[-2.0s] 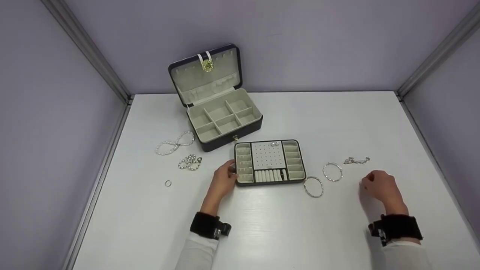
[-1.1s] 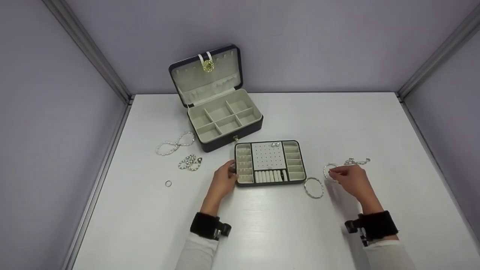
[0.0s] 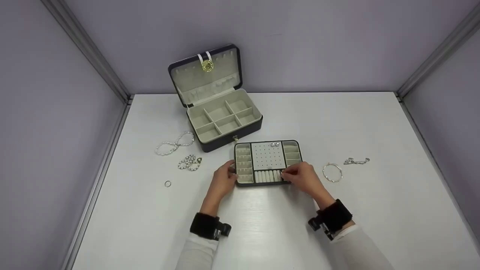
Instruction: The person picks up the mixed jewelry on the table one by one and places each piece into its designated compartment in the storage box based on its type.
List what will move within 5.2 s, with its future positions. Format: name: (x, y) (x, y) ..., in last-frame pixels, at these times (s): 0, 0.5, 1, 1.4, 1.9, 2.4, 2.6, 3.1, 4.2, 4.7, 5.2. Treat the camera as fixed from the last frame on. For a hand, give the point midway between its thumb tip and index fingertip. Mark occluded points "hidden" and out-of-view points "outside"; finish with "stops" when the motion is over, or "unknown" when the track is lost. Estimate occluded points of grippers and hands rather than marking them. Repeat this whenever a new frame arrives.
right hand: (282, 173) (279, 174) (278, 175) (279, 175) (277, 173) (277, 173) (277, 173) (277, 172) (304, 160) stops

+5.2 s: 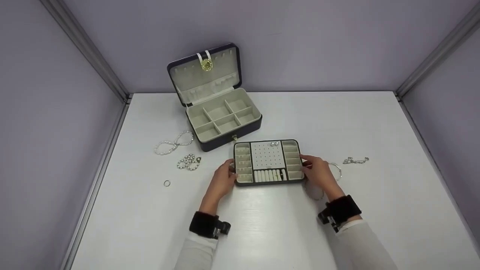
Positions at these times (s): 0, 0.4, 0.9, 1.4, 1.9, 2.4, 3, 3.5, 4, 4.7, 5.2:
small silver ring: (167, 183) (167, 183) (167, 183) hidden hidden hidden hidden hidden (178, 175) (206, 171) (237, 170)
left hand: (236, 165) (237, 167) (211, 166) (177, 176) (170, 179) (169, 183) (169, 183) (172, 181) (183, 173) (211, 169) (239, 170)

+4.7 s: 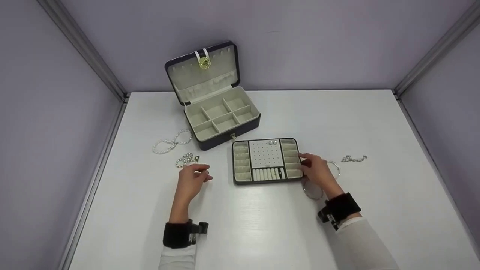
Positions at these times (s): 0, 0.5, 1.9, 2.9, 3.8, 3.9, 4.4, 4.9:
small silver ring: (205, 170) (236, 169) (271, 170) stops
left hand: (209, 168) (238, 169) (271, 170) (271, 172) (272, 170) (271, 169) (241, 160) (235, 171)

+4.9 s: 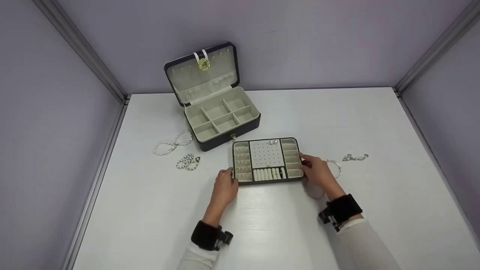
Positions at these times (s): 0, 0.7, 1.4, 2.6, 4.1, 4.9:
jewelry organizer tray: (268, 160) (270, 158) (289, 146) (298, 138) stops
left hand: (236, 171) (241, 174) (262, 160) (259, 150) (198, 134) (197, 135)
right hand: (301, 158) (305, 163) (323, 153) (330, 145) stops

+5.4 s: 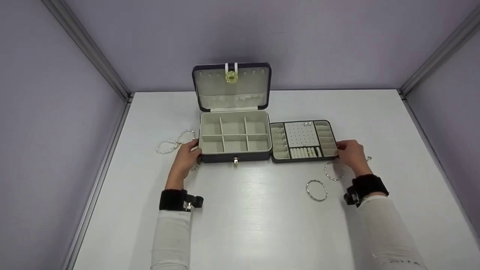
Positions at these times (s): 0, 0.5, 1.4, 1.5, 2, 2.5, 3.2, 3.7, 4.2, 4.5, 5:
twisted silver bangle: (334, 171) (334, 171) (334, 171) (334, 171) (329, 173) (332, 175) (331, 169) (318, 161) (286, 150) (272, 143) (261, 145)
right hand: (336, 146) (336, 147) (339, 165) (338, 167) (337, 169) (338, 169) (339, 161) (324, 152) (293, 142) (278, 136) (265, 136)

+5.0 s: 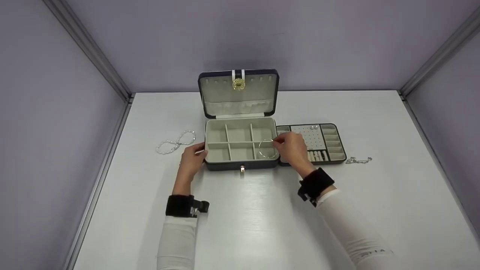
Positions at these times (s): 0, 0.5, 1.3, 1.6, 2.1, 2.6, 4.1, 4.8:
right hand: (272, 141) (267, 146) (269, 151) (271, 152) (271, 152) (266, 149) (319, 183) (319, 185)

